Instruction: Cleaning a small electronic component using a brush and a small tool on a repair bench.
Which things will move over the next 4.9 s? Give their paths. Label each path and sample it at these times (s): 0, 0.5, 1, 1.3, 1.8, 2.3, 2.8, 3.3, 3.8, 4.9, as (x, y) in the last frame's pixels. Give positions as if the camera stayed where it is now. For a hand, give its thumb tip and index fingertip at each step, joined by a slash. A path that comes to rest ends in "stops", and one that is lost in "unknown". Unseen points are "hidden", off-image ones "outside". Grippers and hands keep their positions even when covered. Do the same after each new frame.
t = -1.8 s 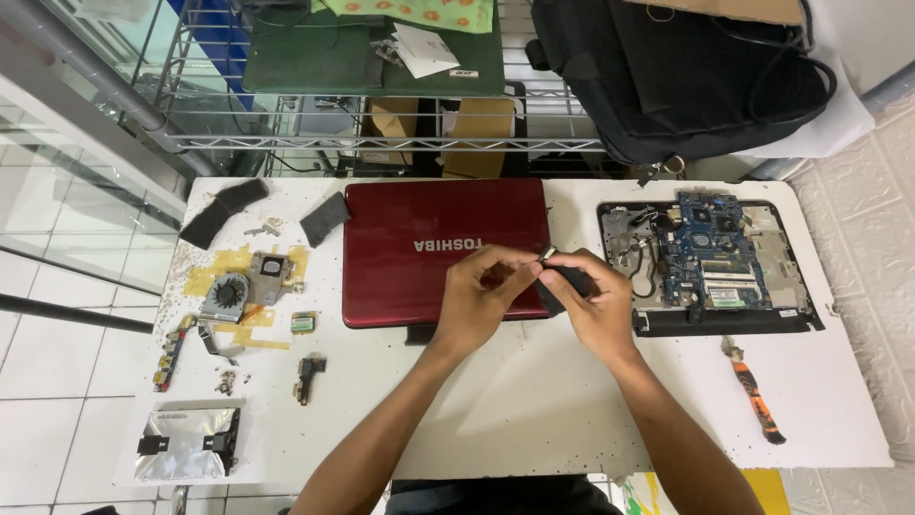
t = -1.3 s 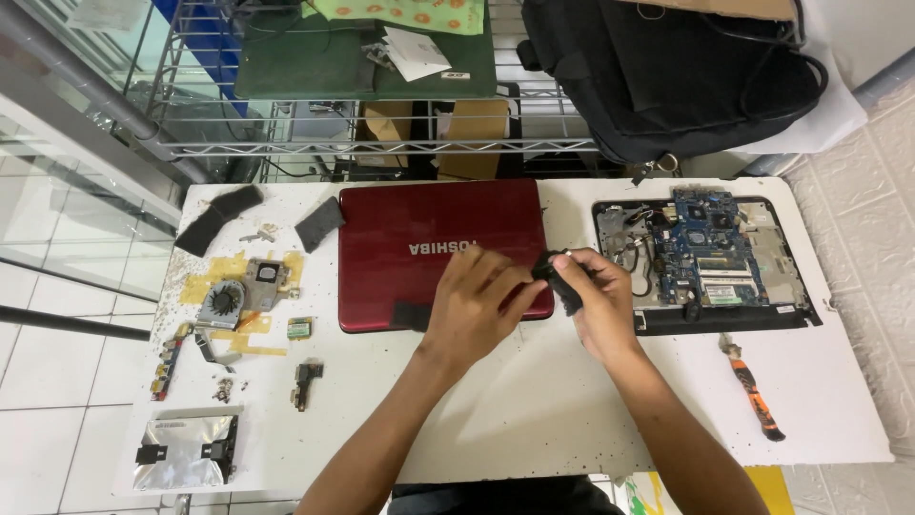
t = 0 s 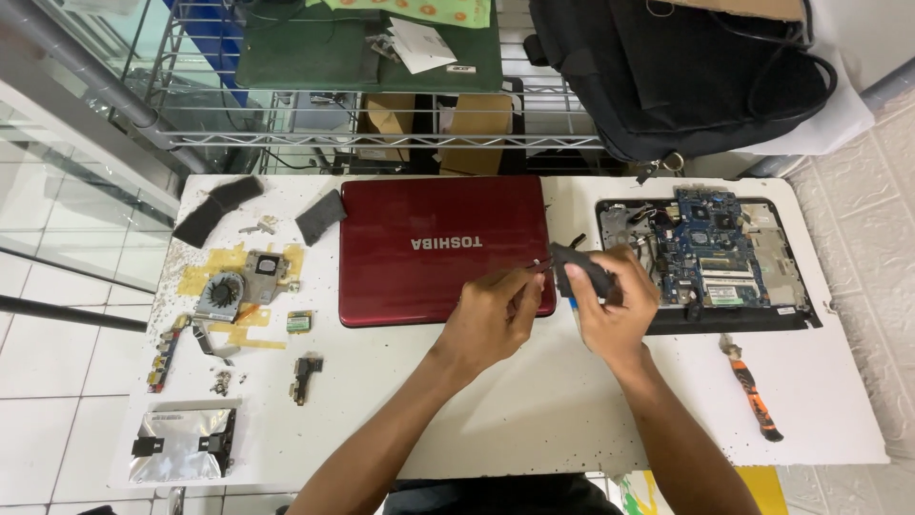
dark folded sandpaper pad: (580, 272) (571, 279) (606, 268) (566, 293) (558, 288) (587, 281) (575, 283) (562, 289) (565, 296) (609, 272)
right hand: (573, 259)/(581, 260) (569, 269)/(564, 267) (598, 250)/(597, 251) (548, 277)/(548, 277) (548, 272)/(542, 271) (583, 264)/(575, 253) (573, 270)/(563, 256) (558, 271)/(547, 259) (554, 276)/(543, 268) (602, 254)/(599, 242)

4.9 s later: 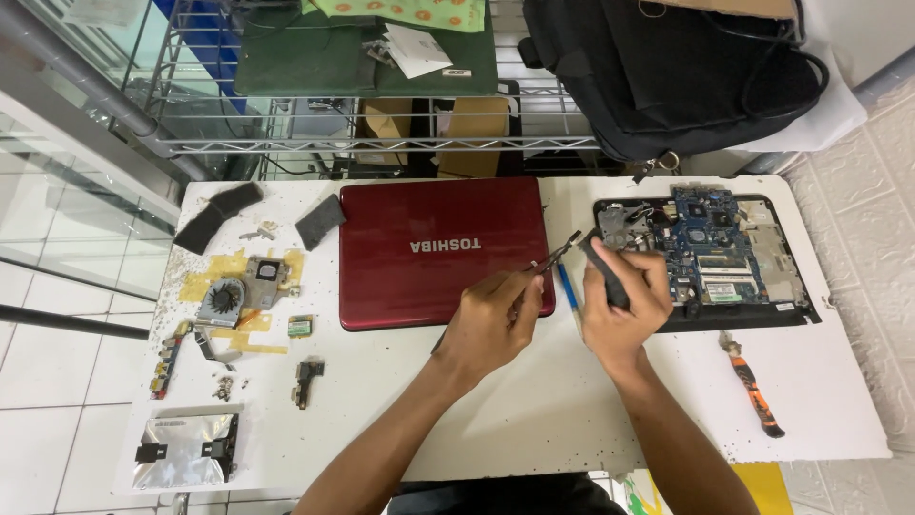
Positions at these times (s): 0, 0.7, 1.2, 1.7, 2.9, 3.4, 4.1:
dark folded sandpaper pad: (606, 272) (578, 297) (593, 286) (588, 272) (577, 278) (562, 292) (598, 271)
right hand: (599, 255)/(596, 242) (568, 275)/(555, 268) (580, 266)/(576, 254) (577, 259)/(576, 242) (572, 267)/(569, 247) (554, 279)/(544, 263) (595, 258)/(594, 237)

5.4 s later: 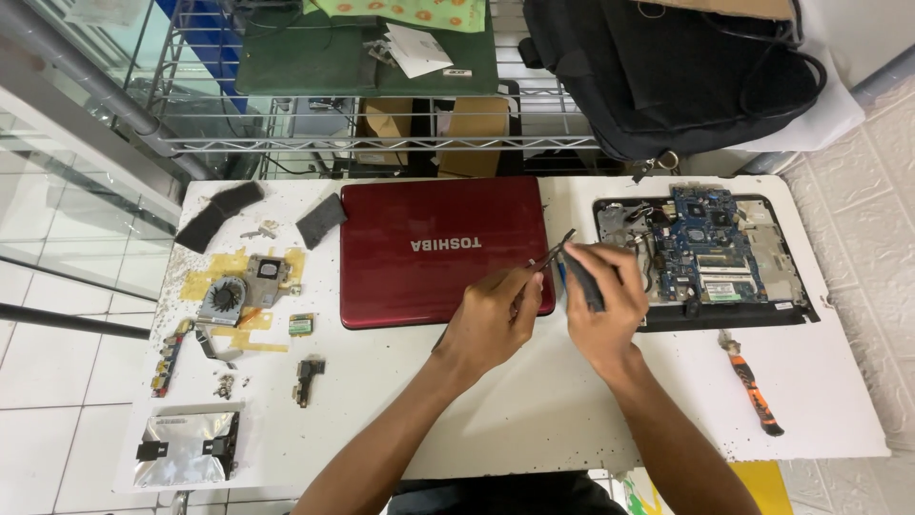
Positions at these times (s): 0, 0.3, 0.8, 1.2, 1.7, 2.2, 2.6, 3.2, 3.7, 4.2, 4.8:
dark folded sandpaper pad: (583, 280) (593, 275) (597, 270) (602, 273) (595, 265) (587, 269) (593, 265) (560, 284) (565, 291) (593, 283) (565, 287)
right hand: (575, 255)/(566, 251) (593, 253)/(583, 241) (594, 250)/(584, 235) (598, 252)/(588, 240) (593, 245)/(586, 233) (576, 256)/(568, 245) (589, 255)/(583, 236) (551, 270)/(541, 252) (554, 275)/(544, 265) (588, 263)/(584, 248) (560, 272)/(547, 257)

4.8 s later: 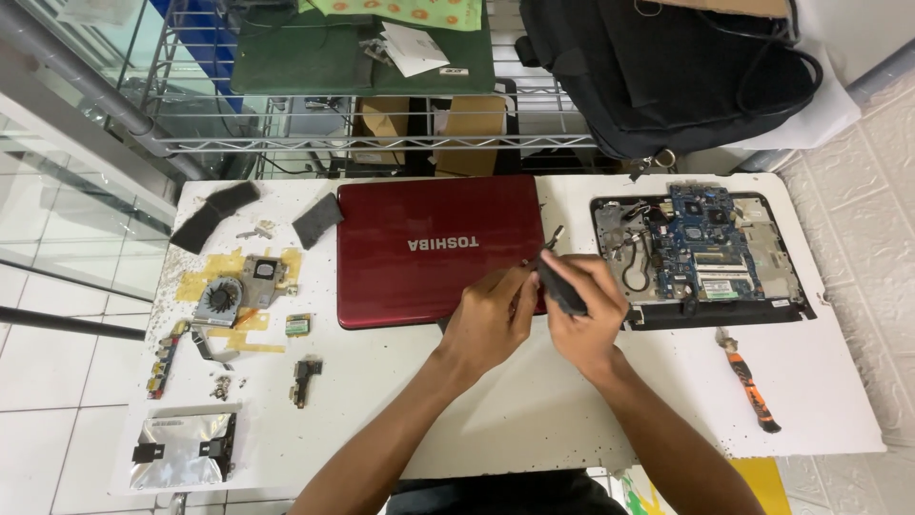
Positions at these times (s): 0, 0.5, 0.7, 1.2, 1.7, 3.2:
dark folded sandpaper pad: (562, 286) (560, 289) (598, 267) (580, 275) (594, 283) (578, 309)
right hand: (557, 270)/(544, 256) (545, 272)/(536, 261) (594, 252)/(591, 233) (577, 258)/(572, 240) (594, 271)/(592, 245) (562, 285)/(548, 281)

